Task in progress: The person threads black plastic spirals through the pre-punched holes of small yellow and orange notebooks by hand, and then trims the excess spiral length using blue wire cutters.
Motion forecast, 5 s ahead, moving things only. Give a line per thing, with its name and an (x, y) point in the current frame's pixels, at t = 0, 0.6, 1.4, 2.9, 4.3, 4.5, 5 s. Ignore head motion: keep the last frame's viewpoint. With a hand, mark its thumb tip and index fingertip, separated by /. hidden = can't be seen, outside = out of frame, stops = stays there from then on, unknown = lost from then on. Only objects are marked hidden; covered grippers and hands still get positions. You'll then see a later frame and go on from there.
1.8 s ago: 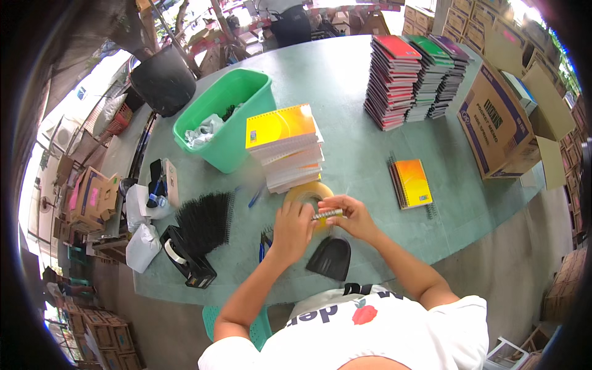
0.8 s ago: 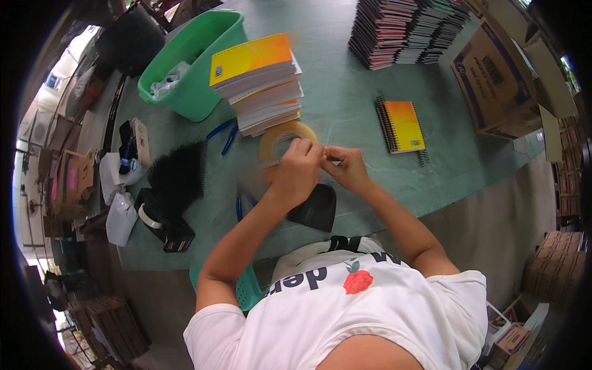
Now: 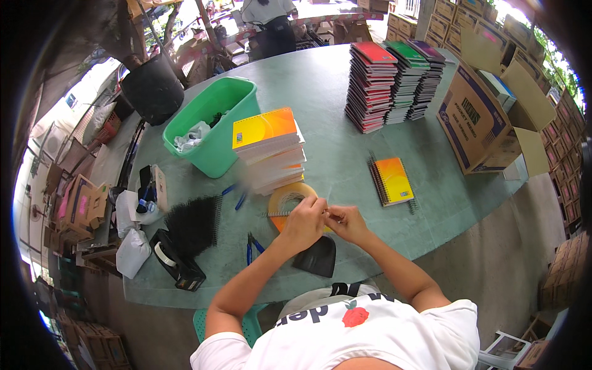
small yellow and orange notebook: (303, 220) (340, 195) (397, 179) (392, 179) stops
small yellow and orange notebook: (265, 128) (265, 128) (265, 128) (259, 97) (298, 206) stops
black plastic spiral: (296, 214) (359, 195) (384, 183) stops
black plastic spiral: hidden hidden hidden (235, 221) (259, 227) (257, 225) (252, 223)
left hand: (325, 216)/(323, 210) (326, 225)/(327, 213) (221, 240)/(211, 239) (234, 190)/(244, 194) (269, 219)/(267, 213) (270, 215)/(266, 213) (263, 221)/(260, 217)
right hand: (323, 218)/(323, 215) (347, 192)/(348, 185) (409, 174)/(410, 162) (249, 103)/(236, 94) (277, 208)/(274, 204) stops

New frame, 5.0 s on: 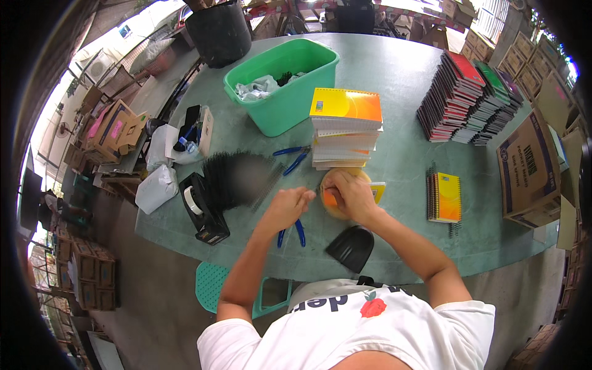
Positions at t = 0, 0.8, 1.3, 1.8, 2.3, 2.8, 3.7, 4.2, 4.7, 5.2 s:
small yellow and orange notebook: (355, 194) (344, 194) (349, 197) (355, 197) (356, 199) (354, 199) (346, 203) (352, 199) (349, 202) (348, 203)
black rubber pad: (352, 248) (315, 191) (334, 197) (345, 208) (354, 216) (360, 213) (347, 245) stops
black plastic spiral: (301, 195) (311, 184) (316, 185) (324, 180) (327, 184) (333, 189) (341, 196) (352, 195) (345, 199) (343, 201)
left hand: (313, 197)/(310, 192) (318, 194)/(316, 174) (331, 191)/(333, 177) (340, 189)/(342, 176) (352, 204)/(358, 195) (362, 201)/(365, 188) (358, 203)/(358, 189) (374, 204)/(370, 193) (377, 201)/(375, 196) (372, 200)/(368, 195)
right hand: (328, 191)/(328, 183) (358, 195)/(356, 185) (358, 196)/(353, 183) (366, 201)/(361, 189) (367, 205)/(362, 195) (365, 207)/(361, 196) (368, 203)/(362, 194) (374, 204)/(375, 197) (376, 202)/(374, 198) (380, 199)/(374, 193)

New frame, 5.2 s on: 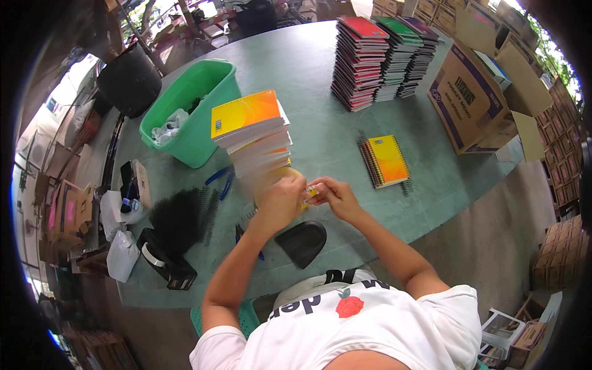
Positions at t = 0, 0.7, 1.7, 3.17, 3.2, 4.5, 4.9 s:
small yellow and orange notebook: (294, 202) (289, 198) (329, 185) (387, 153) (387, 154) (389, 160) (389, 160)
black plastic spiral: (279, 204) (281, 193) (349, 187) (372, 157) (371, 157) (374, 162) (374, 162)
black plastic spiral: hidden hidden hidden (204, 216) (204, 216) (189, 241) (197, 252)
left hand: (307, 194)/(301, 190) (317, 194)/(315, 188) (336, 229)/(335, 208) (210, 240)/(202, 240) (211, 240)/(203, 240) (165, 224)/(170, 219) (178, 211)/(188, 208)
right hand: (316, 188)/(309, 185) (317, 193)/(317, 193) (332, 184)/(333, 176) (387, 169)/(401, 148) (388, 169)/(401, 150) (239, 137)/(219, 132) (233, 110)/(230, 106)

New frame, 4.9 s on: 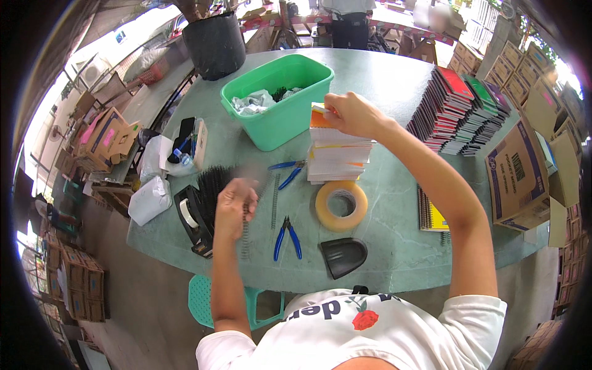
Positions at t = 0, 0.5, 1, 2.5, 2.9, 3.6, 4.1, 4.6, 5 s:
small yellow and orange notebook: (340, 116) (343, 126) (356, 157) (340, 206) (340, 203) (339, 204) (338, 206) (338, 206) (344, 206)
black plastic spiral: (246, 227) (320, 210) (318, 185) (301, 204) (300, 205) (301, 204) (298, 208) (297, 227) (291, 208)
left hand: (245, 182)/(254, 184) (346, 178)/(334, 157) (331, 173)/(330, 169) (311, 197)/(310, 201) (308, 196)/(307, 201) (314, 198)/(309, 198) (312, 200)/(309, 211) (318, 227)/(319, 208) (303, 204)/(304, 203)
right hand: (333, 113)/(330, 109) (375, 132)/(373, 123) (405, 158)/(401, 151) (319, 204)/(322, 196) (321, 202)/(320, 196) (324, 205)/(320, 199) (323, 211)/(320, 203) (323, 202)/(323, 195) (317, 204)/(324, 202)

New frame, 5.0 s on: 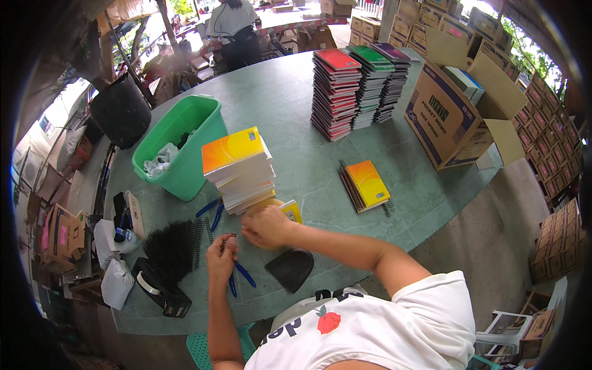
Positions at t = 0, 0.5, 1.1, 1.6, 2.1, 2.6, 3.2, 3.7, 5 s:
black rubber pad: (290, 269) (290, 269) (290, 269) (290, 269) (290, 269) (290, 269) (290, 269) (296, 269) (226, 227)
black plastic spiral: (225, 246) (225, 246) (236, 243) (234, 238) (232, 236) (230, 234) (229, 233) (231, 233) (243, 225)
left hand: (233, 238)/(235, 236) (234, 240)/(233, 237) (244, 234)/(241, 228) (242, 228)/(237, 227) (244, 234)/(234, 228) (237, 233)/(231, 229) (240, 233)/(235, 232) (289, 265)/(276, 251) (222, 222)/(210, 207)
right hand: (245, 233)/(251, 228) (253, 227)/(249, 223) (254, 222)/(250, 217) (251, 224)/(248, 220) (247, 230)/(246, 223) (247, 229)/(246, 219) (250, 222)/(249, 219) (256, 219)/(254, 216) (281, 218)/(275, 210)

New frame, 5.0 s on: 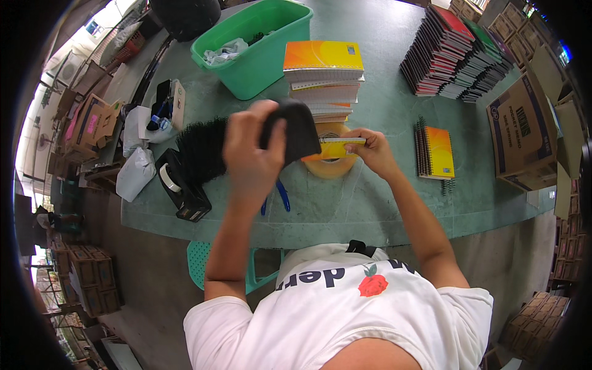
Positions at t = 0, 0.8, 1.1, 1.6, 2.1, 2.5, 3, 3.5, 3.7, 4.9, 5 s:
small yellow and orange notebook: (331, 148) (346, 150) (351, 151) (335, 154) (327, 152) (324, 152) (326, 151) (325, 153) (323, 157) (362, 153) (392, 139)
black rubber pad: (291, 134) (325, 157) (332, 152) (334, 215) stops
black plastic spiral: (301, 142) (297, 143) (301, 142) (321, 146) (319, 146) (316, 146) (318, 143) (317, 148) (316, 153) (381, 155) (412, 144)
left hand: (286, 128)/(278, 107) (322, 150)/(325, 140) (331, 151)/(335, 139) (336, 152)/(337, 142) (359, 157)/(360, 148) (357, 160)/(355, 149) (359, 160)/(359, 151) (356, 161)/(362, 152) (356, 162)/(364, 149) (366, 207)/(377, 186) (344, 186)/(349, 163)
right hand: (345, 148)/(340, 137) (341, 159)/(334, 147) (343, 160)/(336, 148) (349, 153)/(344, 143) (353, 159)/(351, 159) (349, 156)/(351, 157) (354, 157)/(351, 157) (350, 159)/(350, 159) (354, 163)/(352, 161) (367, 159)/(365, 150) (404, 141)/(409, 128)

